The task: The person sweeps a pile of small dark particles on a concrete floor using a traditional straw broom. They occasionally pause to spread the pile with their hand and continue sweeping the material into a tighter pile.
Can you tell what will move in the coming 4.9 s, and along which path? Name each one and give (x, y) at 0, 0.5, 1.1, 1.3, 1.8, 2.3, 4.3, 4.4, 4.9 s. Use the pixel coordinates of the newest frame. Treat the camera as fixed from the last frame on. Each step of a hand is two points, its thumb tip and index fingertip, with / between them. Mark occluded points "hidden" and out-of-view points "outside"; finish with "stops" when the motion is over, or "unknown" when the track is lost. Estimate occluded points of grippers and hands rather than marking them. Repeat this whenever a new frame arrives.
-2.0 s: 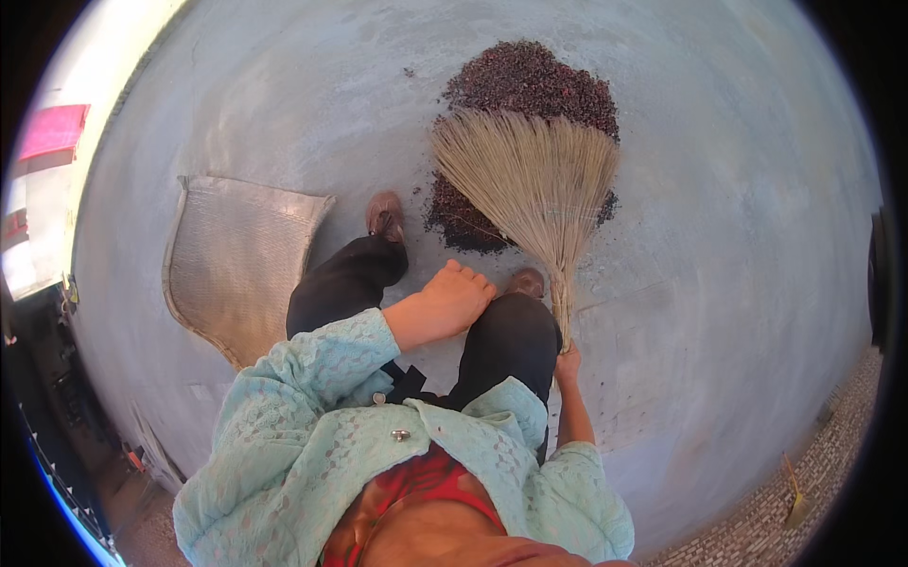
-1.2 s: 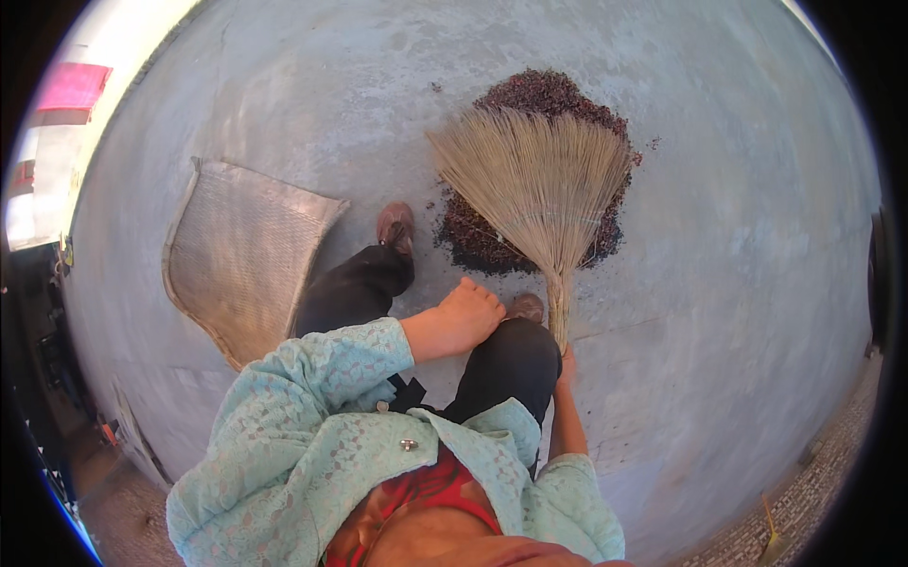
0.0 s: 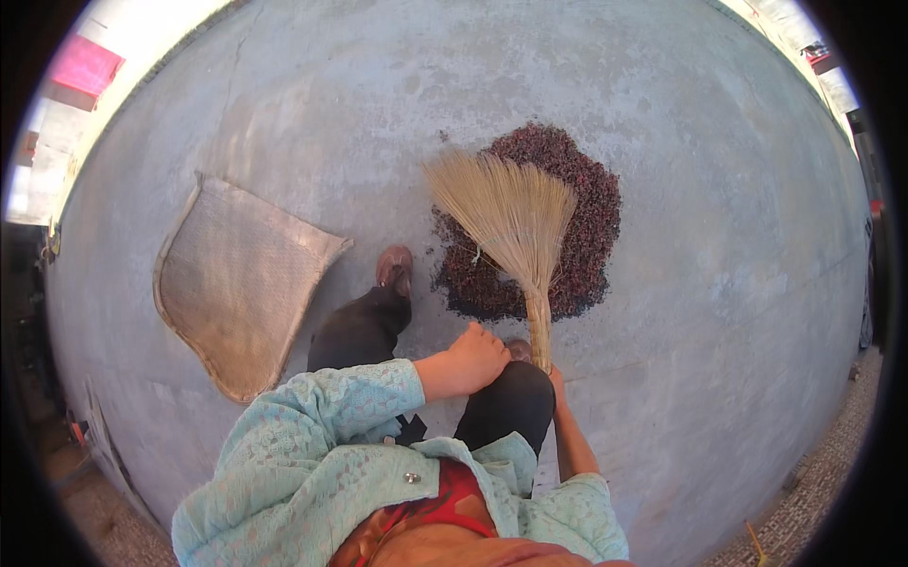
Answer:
straw hand broom: (518, 238) (535, 164) (548, 212) (559, 203) (572, 222) (535, 255) (648, 353) (647, 354) (644, 337)
left hand: (489, 365)/(494, 357) (490, 367)/(493, 358) (490, 365)/(495, 357) (490, 364)/(493, 357) (488, 365)/(490, 358) (490, 362)/(495, 355) (490, 392)/(498, 382) (491, 393)/(500, 382) (485, 394)/(503, 370)
right hand: (529, 372)/(536, 365) (551, 304)/(558, 293) (548, 336)/(556, 329) (547, 346)/(557, 338) (549, 364)/(560, 357) (531, 375)/(546, 375) (563, 414)/(567, 417) (560, 413)/(565, 417) (585, 313)/(611, 308)

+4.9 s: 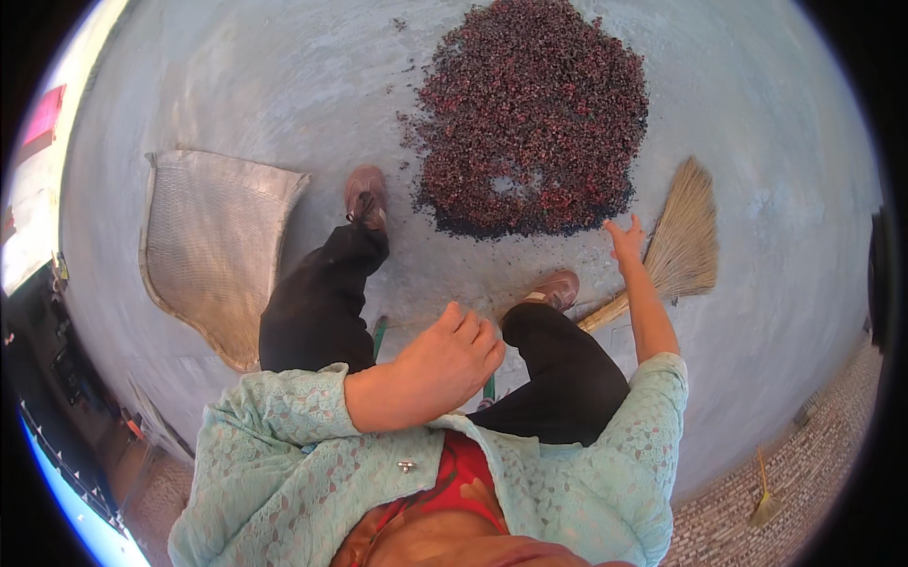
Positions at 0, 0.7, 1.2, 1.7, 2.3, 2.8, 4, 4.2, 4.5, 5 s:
pile of dark red particles: (531, 120) (523, 115) (511, 115) (515, 127) (505, 122) (511, 111) (491, 107) (487, 106) (491, 114) (491, 114)
left hand: (468, 371)/(490, 339) (440, 367)/(455, 334) (437, 367)/(452, 338) (431, 366)/(445, 338) (433, 370)/(448, 338) (427, 355)/(442, 322) (421, 349)/(432, 318) (426, 358)/(438, 320) (442, 351)/(448, 327) (455, 341)/(464, 319)
right hand: (605, 222)/(636, 215) (512, 139)/(532, 123) (505, 172)/(534, 155) (457, 156)/(481, 144) (500, 165)/(518, 137) (537, 141)/(556, 118) (452, 98)/(455, 70) (441, 127)/(436, 91) (596, 213)/(593, 184) (587, 327)/(599, 324)

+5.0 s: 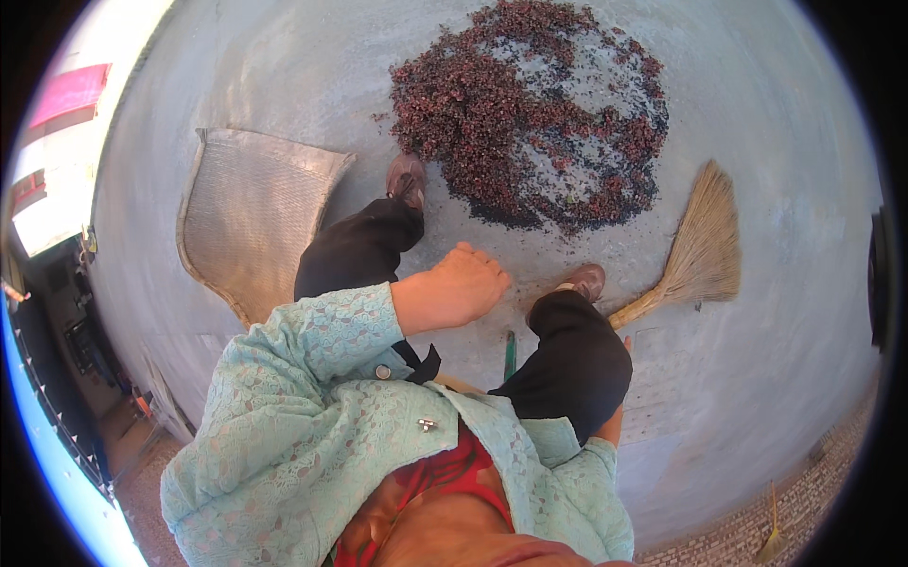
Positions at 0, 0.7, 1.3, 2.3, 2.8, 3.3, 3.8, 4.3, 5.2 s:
straw hand broom: (697, 262) (701, 269) (648, 239) (694, 227) (671, 162) (563, 168) (656, 89) (594, 71) (624, 213)
pile of dark red particles: (528, 116) (528, 116) (528, 116) (524, 109) (520, 102) (508, 110) (508, 105) (510, 107) (480, 124)
left hand: (481, 304)/(491, 282) (485, 293)/(494, 267) (359, 294)/(359, 271) (306, 308)/(302, 297) (291, 307)/(285, 299) (280, 316)/(274, 306) (299, 297)/(293, 288) (300, 297)/(293, 286) (300, 287)/(294, 278)
right hand: (612, 333)/(624, 333) (612, 345)/(625, 343) (592, 344)/(608, 334) (612, 310)/(626, 307) (615, 235)/(630, 231) (554, 322)/(585, 288) (617, 220)/(635, 205) (576, 173)/(589, 161) (587, 377)/(608, 353)

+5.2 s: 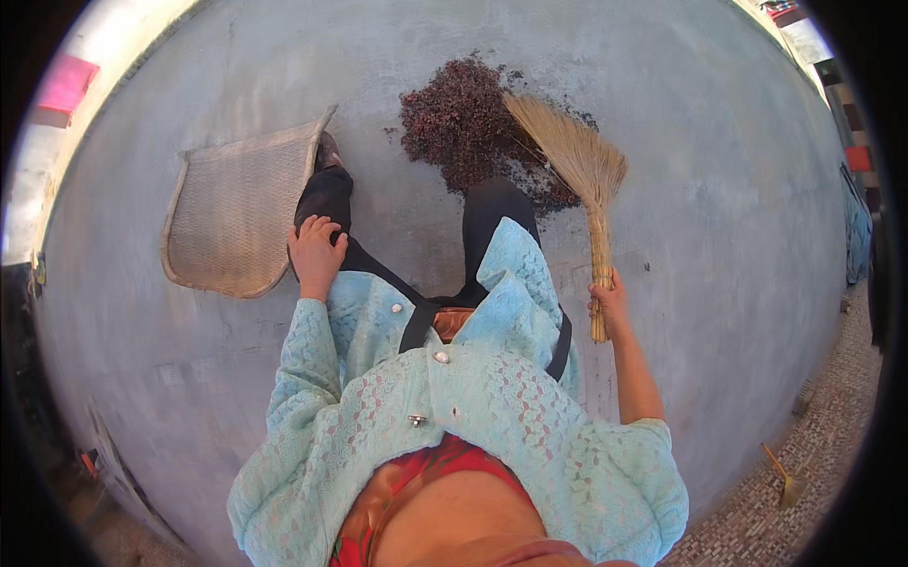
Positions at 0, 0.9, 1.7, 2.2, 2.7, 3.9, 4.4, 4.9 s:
straw hand broom: (587, 173) (515, 172) (531, 179) (565, 157) (537, 142) (501, 135) (481, 149) (490, 148)
pile of dark red particles: (478, 130) (481, 139) (462, 141) (454, 140) (444, 136) (452, 129) (479, 115) (468, 124)
right hand: (591, 286)/(599, 269) (555, 254)/(554, 255) (559, 259)/(559, 261) (598, 246)/(595, 245) (578, 226)/(573, 225) (535, 224)/(545, 217) (538, 256)/(543, 249) (546, 259)/(551, 256)

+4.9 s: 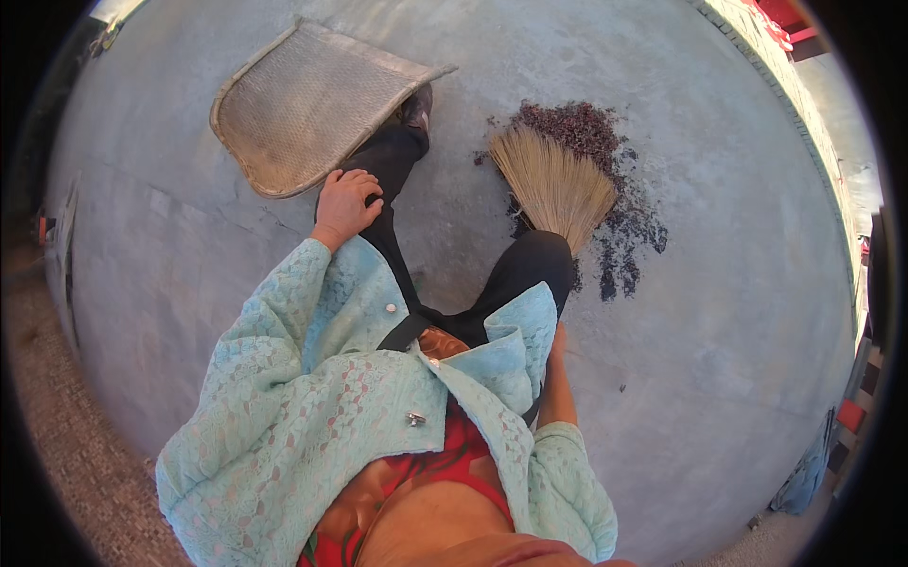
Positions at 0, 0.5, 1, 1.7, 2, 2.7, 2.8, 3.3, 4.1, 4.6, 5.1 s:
straw hand broom: (562, 198) (611, 196) (627, 146) (567, 191) (571, 205) (561, 213) (573, 201) (575, 203) (569, 204) (579, 186) (579, 168)
pile of dark red particles: (565, 173) (544, 171) (548, 168) (561, 173) (560, 173) (559, 170) (558, 170) (555, 171) (552, 169) (558, 174) (558, 177)
right hand: (543, 326)/(550, 325) (570, 331)/(576, 331) (558, 271)/(568, 267) (533, 312)/(541, 311) (528, 337)/(538, 335) (529, 345)/(538, 342) (531, 347)/(542, 344) (528, 344)/(542, 343) (535, 334)/(546, 332) (543, 305)/(553, 302) (548, 270)/(560, 272)

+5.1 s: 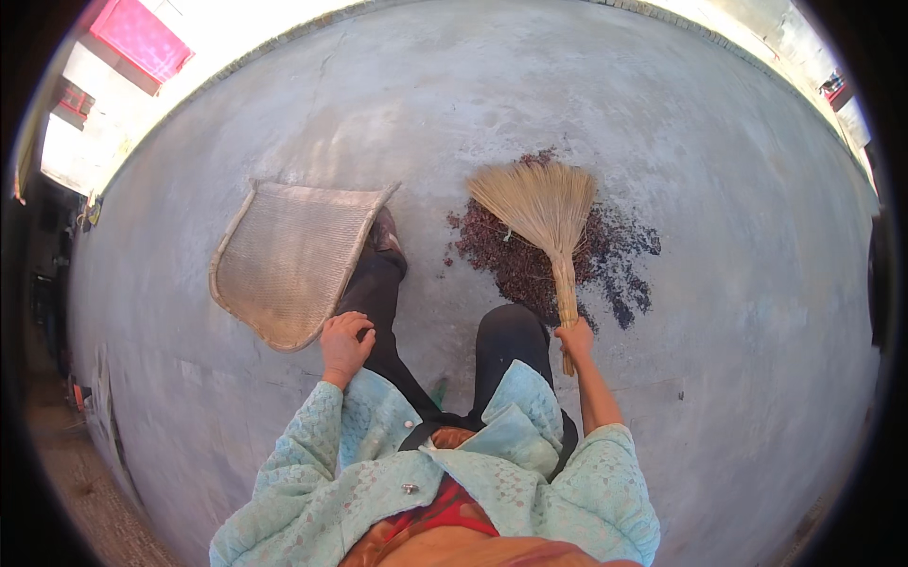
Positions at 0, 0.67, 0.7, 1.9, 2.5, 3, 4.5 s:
straw hand broom: (546, 224) (546, 214) (548, 216) (555, 256) (555, 266) (551, 265) (511, 260)
right hand: (557, 330)/(570, 326) (556, 337)/(569, 332) (557, 345)/(570, 340) (565, 385)/(578, 380) (571, 411)/(585, 409) (575, 407)/(587, 403) (577, 378)/(581, 379)

